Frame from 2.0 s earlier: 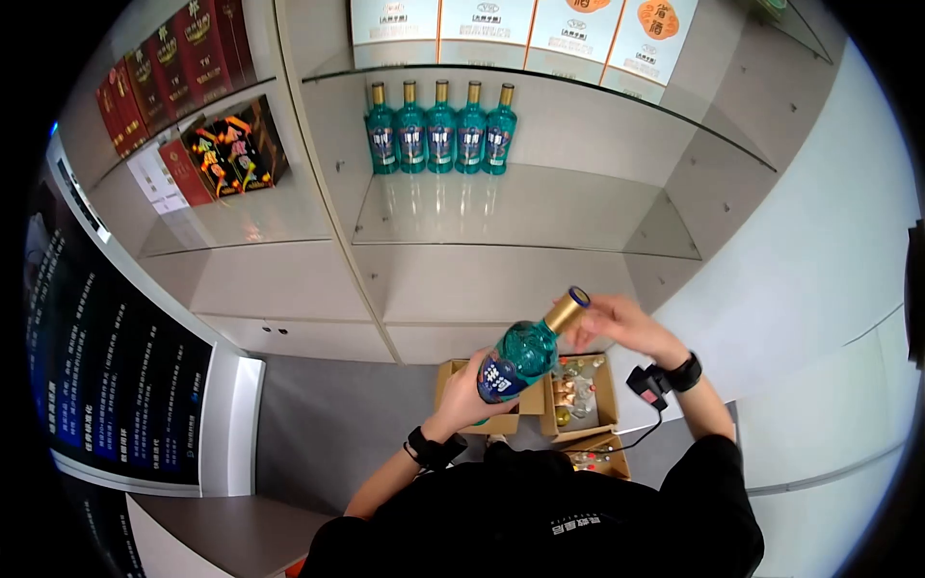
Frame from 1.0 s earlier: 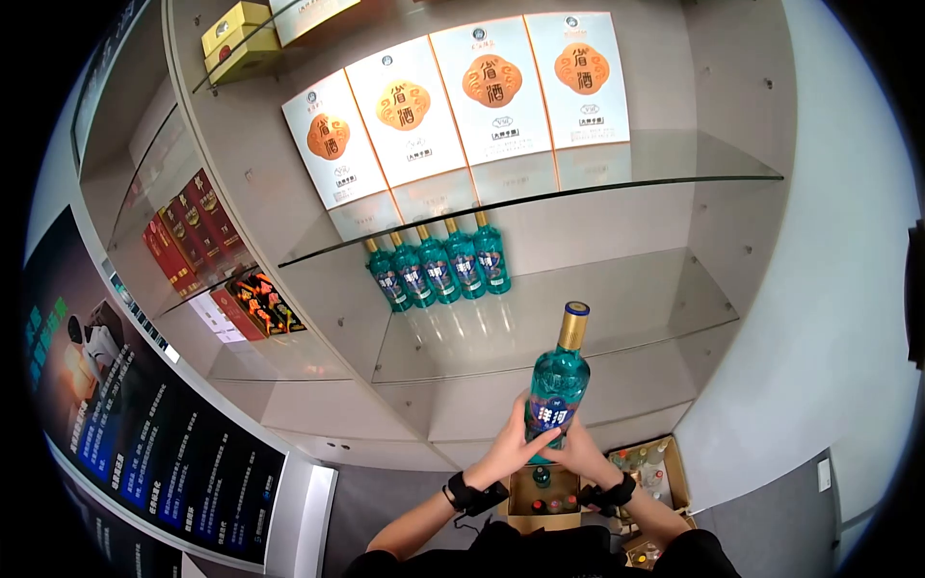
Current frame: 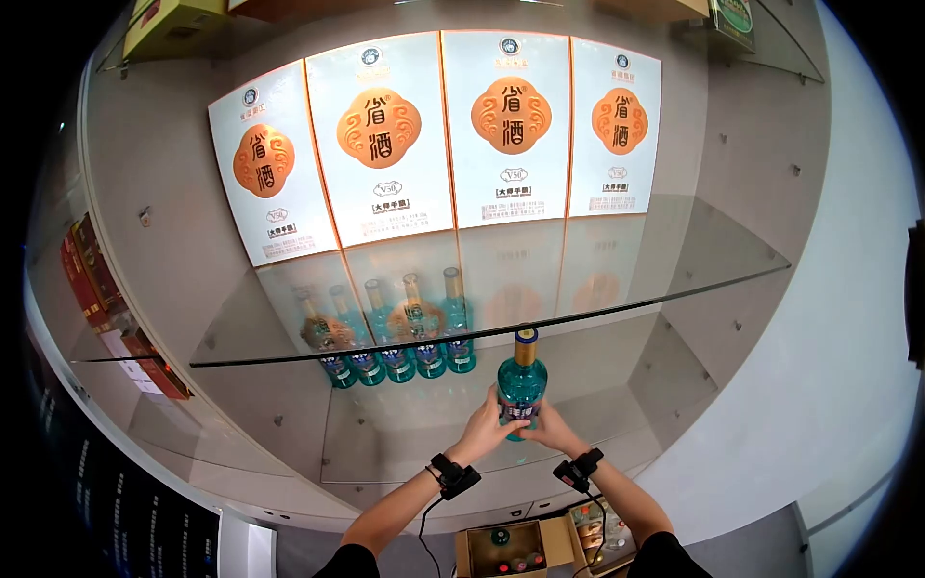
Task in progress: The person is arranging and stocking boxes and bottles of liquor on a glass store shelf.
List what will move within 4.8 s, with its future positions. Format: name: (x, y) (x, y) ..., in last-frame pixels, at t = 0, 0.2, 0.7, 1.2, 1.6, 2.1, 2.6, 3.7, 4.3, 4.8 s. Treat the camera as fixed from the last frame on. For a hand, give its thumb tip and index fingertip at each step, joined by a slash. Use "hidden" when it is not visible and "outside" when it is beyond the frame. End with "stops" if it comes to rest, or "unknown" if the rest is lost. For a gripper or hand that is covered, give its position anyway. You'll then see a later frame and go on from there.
teal liquor bottle with gold cap: (522, 387) (520, 389) (522, 391) (521, 389) (525, 370) (512, 330) (507, 316) (493, 325) stops
right hand: (515, 431)/(523, 384) (516, 432)/(524, 385) (516, 433)/(524, 387) (508, 429)/(530, 401) (509, 406)/(534, 382) (500, 366)/(522, 344) (494, 352)/(508, 325) (503, 390)/(513, 368) outside outside/(556, 569)

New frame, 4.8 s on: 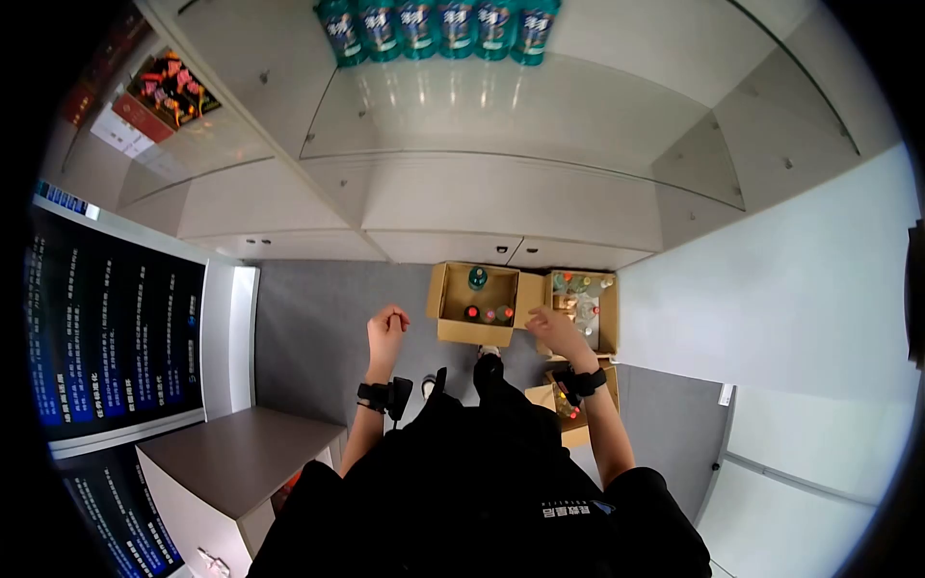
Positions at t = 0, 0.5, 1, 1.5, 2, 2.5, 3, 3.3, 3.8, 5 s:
teal liquor bottle with gold cap: (477, 277) (477, 277) (474, 282) (481, 287) (453, 377) (473, 333) (558, 229) (591, 189) (632, 92) (612, 96)
left hand: (391, 312)/(402, 318) (364, 398)/(369, 399) (390, 429)/(398, 430) (371, 424)/(378, 422) (436, 383)/(425, 331) (463, 381)/(455, 326) (573, 299)/(552, 234) (572, 232)/(554, 169) (462, 137)/(443, 108) (462, 138)/(445, 109)
right hand: (527, 323)/(532, 312) (490, 308)/(499, 301) (481, 285)/(486, 283) (496, 295)/(501, 295) (490, 383)/(507, 380) (511, 403)/(512, 348) (509, 310)/(553, 263) (555, 248)/(589, 205) (599, 128)/(633, 104) (583, 125)/(614, 106)

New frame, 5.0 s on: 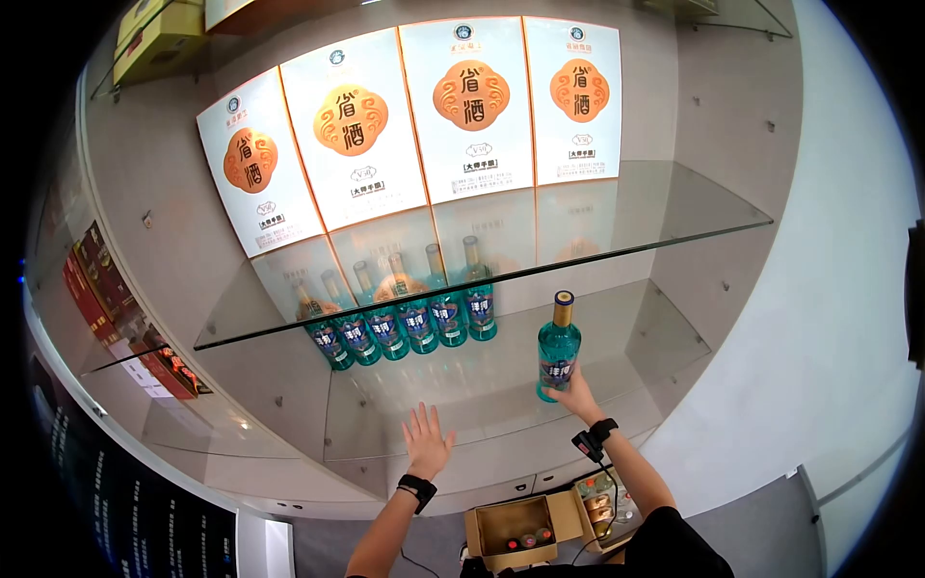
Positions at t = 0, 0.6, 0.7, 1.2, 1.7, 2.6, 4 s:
teal liquor bottle with gold cap: (558, 350) (557, 331) (556, 320) (534, 283) (511, 284) stops
right hand: (543, 387)/(563, 355) (546, 363)/(568, 340) (544, 351)/(567, 328) (526, 314)/(543, 294) (508, 314)/(512, 294) (508, 324)/(523, 298) (551, 549)/(553, 543)

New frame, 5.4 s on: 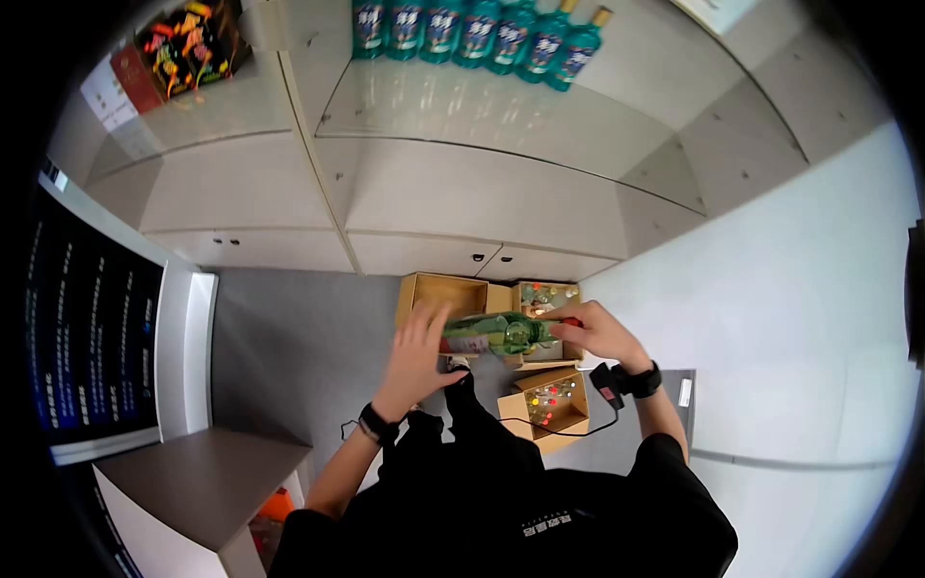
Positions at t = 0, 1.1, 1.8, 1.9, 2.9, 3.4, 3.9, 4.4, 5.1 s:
green glass bottle with red cap: (503, 334) (662, 216) (659, 139) (651, 133) (624, 108) (608, 86) (598, 66) stops
left hand: (460, 360)/(449, 310) (655, 254)/(642, 224) (530, 143)/(510, 116) stops
right hand: (552, 328)/(543, 320) (619, 270)/(635, 239) (630, 162)/(643, 146) (620, 152)/(637, 136) (597, 131)/(618, 118) (582, 110)/(603, 96) (575, 88)/(594, 84) (574, 84)/(588, 76) (584, 101)/(594, 96)

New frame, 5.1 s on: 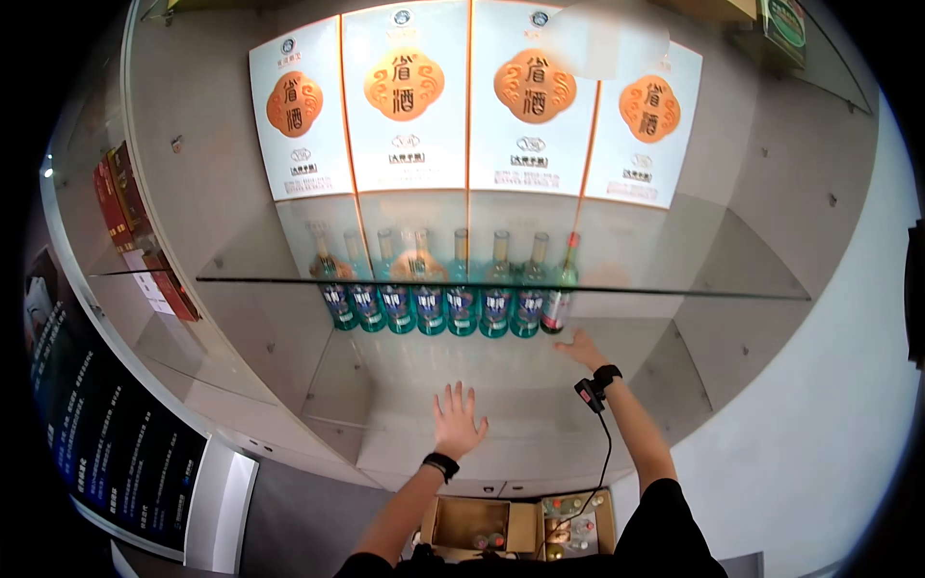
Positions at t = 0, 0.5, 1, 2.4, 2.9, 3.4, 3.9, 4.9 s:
clear bottle with green label and red cap: (480, 542) (480, 542) (480, 542) (461, 543) outside (526, 539) (591, 521) (634, 365)
left hand: (484, 415)/(469, 385) (445, 423)/(451, 418) (424, 550)/(431, 554) outside outside/(470, 564) (516, 524)/(520, 508) (528, 497)/(535, 484) (467, 400)/(450, 378)
right hand: (552, 343)/(567, 327) (580, 515)/(573, 509) (542, 565)/(547, 566) (481, 550)/(489, 552) outside/(507, 574) (502, 569)/(522, 527) (559, 560)/(572, 519) (609, 394)/(635, 359)

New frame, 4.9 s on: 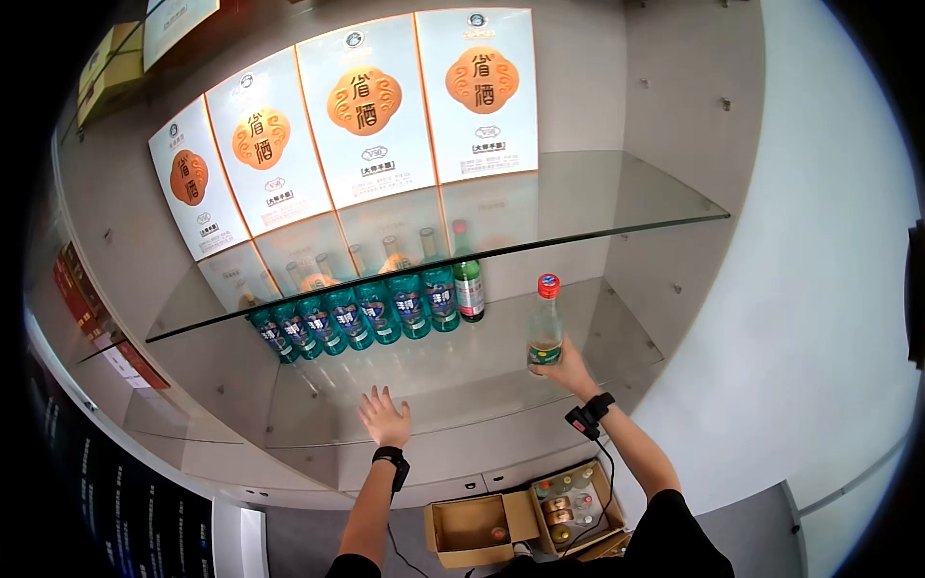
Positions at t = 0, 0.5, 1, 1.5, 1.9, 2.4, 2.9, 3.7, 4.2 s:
clear bottle with green label and red cap: (545, 331) (538, 331) (539, 326) (525, 292) (503, 271) (497, 268) (496, 268) (492, 275) (492, 275)
right hand: (531, 365)/(552, 325) (525, 365)/(541, 330) (526, 362)/(546, 332) (516, 328)/(533, 300) (497, 303)/(510, 284) (491, 302)/(498, 289) (492, 311)/(501, 292) (559, 535)/(565, 512) (526, 558)/(534, 544)

